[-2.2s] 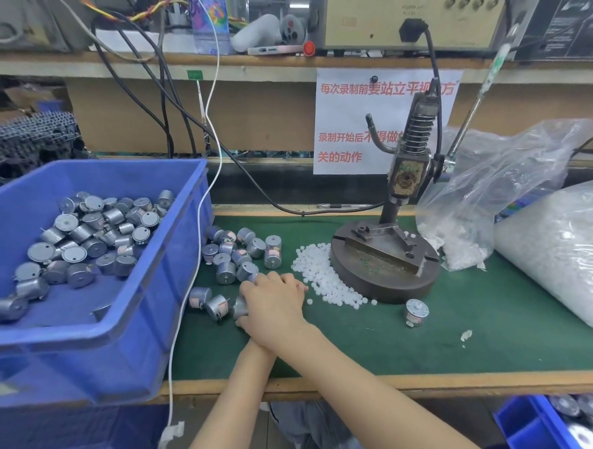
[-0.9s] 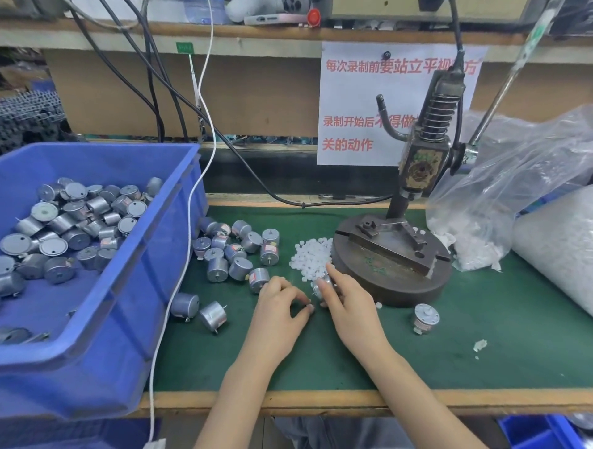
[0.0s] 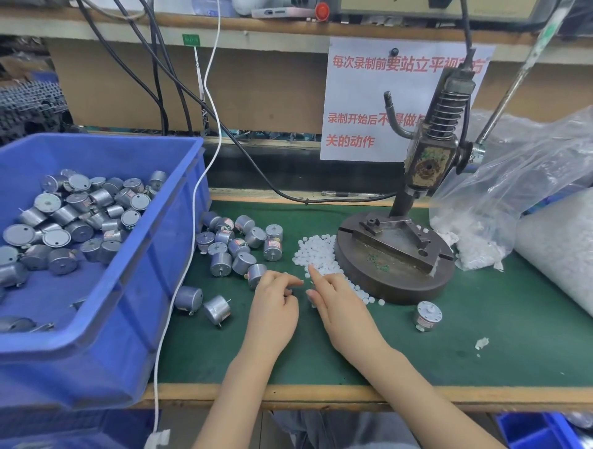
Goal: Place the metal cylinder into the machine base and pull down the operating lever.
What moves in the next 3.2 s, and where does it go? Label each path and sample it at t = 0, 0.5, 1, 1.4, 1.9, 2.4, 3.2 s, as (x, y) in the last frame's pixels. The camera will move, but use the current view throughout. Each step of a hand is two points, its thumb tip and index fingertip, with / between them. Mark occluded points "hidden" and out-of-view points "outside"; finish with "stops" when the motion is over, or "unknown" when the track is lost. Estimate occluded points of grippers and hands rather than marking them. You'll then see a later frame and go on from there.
small metal cylinder motor: (313, 299) (324, 289) (337, 278) (393, 241) (402, 227) (410, 313) (410, 313)
metal press lever: (519, 78) (519, 78) (519, 78) (519, 78) (519, 78) (528, 66) (558, 107)
left hand: (280, 294)/(301, 280) (281, 291)/(296, 280) (282, 290)/(300, 285) (282, 291)/(303, 291) (283, 291)/(305, 292) (308, 297)/(316, 290) (331, 291)/(329, 281)
right hand: (307, 287)/(307, 257) (297, 293)/(301, 261) (322, 277)/(332, 251) (379, 239)/(386, 224) (383, 222)/(417, 208) (456, 156)/(501, 143) (468, 148)/(484, 133)

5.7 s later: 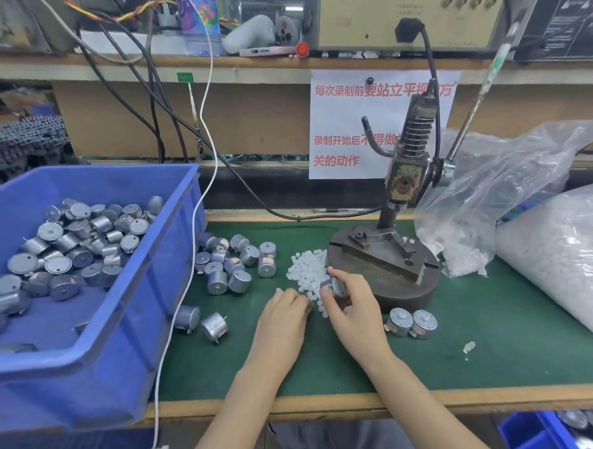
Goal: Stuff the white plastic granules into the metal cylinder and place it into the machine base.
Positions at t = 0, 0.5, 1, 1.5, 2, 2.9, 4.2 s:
small metal cylinder motor: (337, 287) (318, 298) (307, 301) (304, 301) (302, 303) (384, 240) (393, 318)
metal press lever: (481, 96) (481, 96) (481, 96) (481, 96) (481, 96) (481, 96) (516, 103)
right hand: (321, 289)/(326, 266) (317, 295)/(316, 264) (305, 293)/(303, 266) (298, 297)/(299, 268) (292, 301)/(299, 268) (372, 240)/(384, 224) (450, 142)/(455, 144)

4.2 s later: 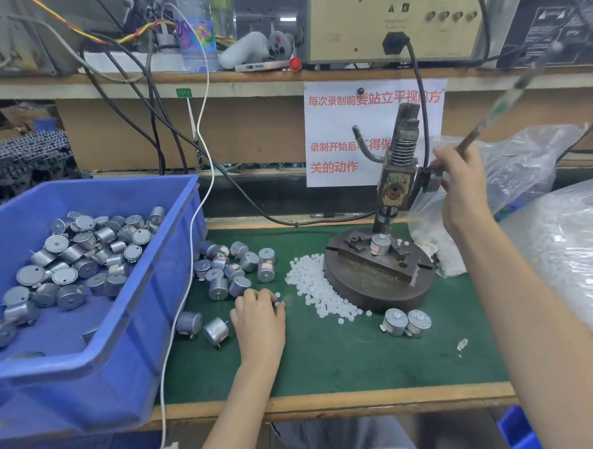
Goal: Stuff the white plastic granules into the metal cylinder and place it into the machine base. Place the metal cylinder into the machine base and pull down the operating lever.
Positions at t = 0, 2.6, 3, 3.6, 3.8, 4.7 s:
small metal cylinder motor: (216, 331) hidden hidden (321, 282) (321, 293) (299, 315)
metal press lever: (496, 111) (466, 99) stops

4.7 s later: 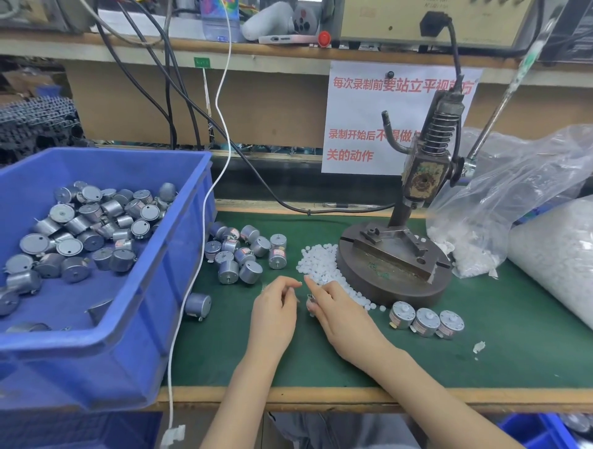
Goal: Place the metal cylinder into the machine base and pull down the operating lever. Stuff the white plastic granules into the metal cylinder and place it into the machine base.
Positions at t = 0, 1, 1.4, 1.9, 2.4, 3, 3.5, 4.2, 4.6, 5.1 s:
small metal cylinder motor: (311, 305) (334, 290) (399, 235) (407, 239) (402, 240) (403, 238) (403, 238) (390, 256) (382, 314) (436, 320)
small metal cylinder motor: (449, 324) (449, 324) (449, 324) (449, 324) (449, 324) (449, 324) (449, 324) (449, 324) (449, 324) (511, 332)
metal press lever: (511, 89) (511, 89) (511, 89) (511, 89) (511, 89) (518, 90) (524, 138) (507, 94) stops
left hand: (287, 290)/(301, 285) (284, 291)/(301, 286) (286, 292)/(302, 288) (287, 291)/(304, 288) (286, 292)/(304, 289) (288, 292)/(305, 290) (286, 292)/(304, 290) (321, 304)/(321, 295) (323, 306)/(324, 299) (318, 304)/(321, 299)
right hand: (307, 300)/(302, 269) (321, 289)/(327, 276) (389, 230)/(395, 213) (394, 236)/(399, 227) (396, 225)/(421, 215) (466, 138)/(478, 123) (465, 173)/(475, 150) (377, 255)/(380, 239) (373, 328)/(373, 307) (425, 332)/(422, 311)

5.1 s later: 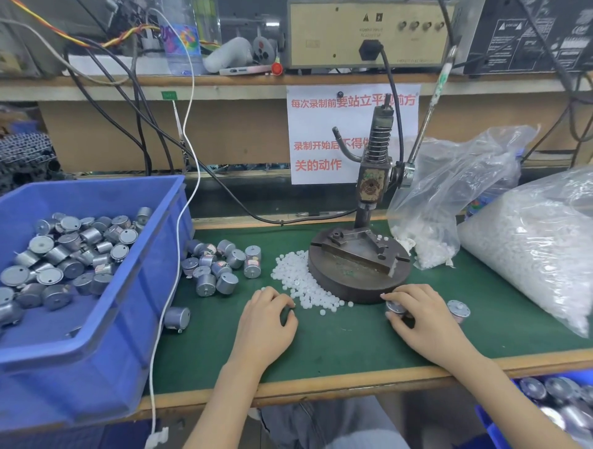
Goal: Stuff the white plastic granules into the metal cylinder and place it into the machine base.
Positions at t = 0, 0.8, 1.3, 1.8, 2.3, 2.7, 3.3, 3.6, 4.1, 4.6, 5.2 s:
small metal cylinder motor: (252, 268) (252, 268) (250, 274) (269, 263) (312, 299) (300, 308) (301, 309) (302, 310) (302, 312) (331, 285) (363, 235)
left hand: (291, 306)/(294, 301) (299, 310)/(302, 283) (286, 302)/(290, 282) (290, 318)/(294, 309) (283, 297)/(285, 305) (271, 293)/(276, 305) (265, 292)/(272, 303) (264, 291)/(267, 302) (270, 293)/(272, 301) stops
right hand: (390, 321)/(385, 303) (262, 270)/(256, 250) (251, 270)/(248, 258) (260, 262)/(263, 247) (304, 296)/(302, 284) (299, 299)/(296, 276) (285, 305)/(281, 275) (284, 315)/(278, 288) (291, 312)/(285, 292) (320, 290)/(322, 268) (354, 239)/(366, 229)

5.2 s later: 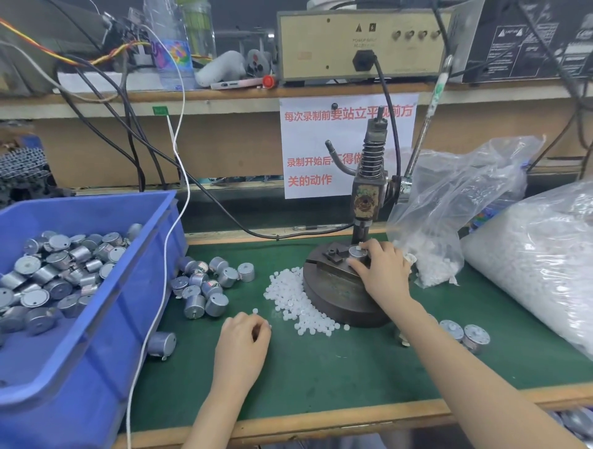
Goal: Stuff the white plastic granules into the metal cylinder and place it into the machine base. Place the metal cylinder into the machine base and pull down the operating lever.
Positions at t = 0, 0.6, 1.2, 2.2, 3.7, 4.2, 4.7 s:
small metal cylinder motor: (359, 254) (357, 256) (357, 256) (357, 261) (384, 332) stops
small metal cylinder motor: (216, 305) (216, 305) (216, 305) (216, 305) (216, 304) (226, 297) (295, 305)
metal press lever: (428, 118) (429, 117) (443, 157) (428, 116) stops
left hand: (264, 318)/(266, 326) (265, 318)/(267, 325) (268, 336)/(268, 334) (294, 356)/(304, 338) unknown
right hand: (351, 256)/(363, 245) (387, 211)/(412, 178) (403, 181)/(407, 178) (352, 261)/(351, 243) (214, 300)/(228, 287) (219, 304)/(223, 283) (284, 304)/(296, 299)

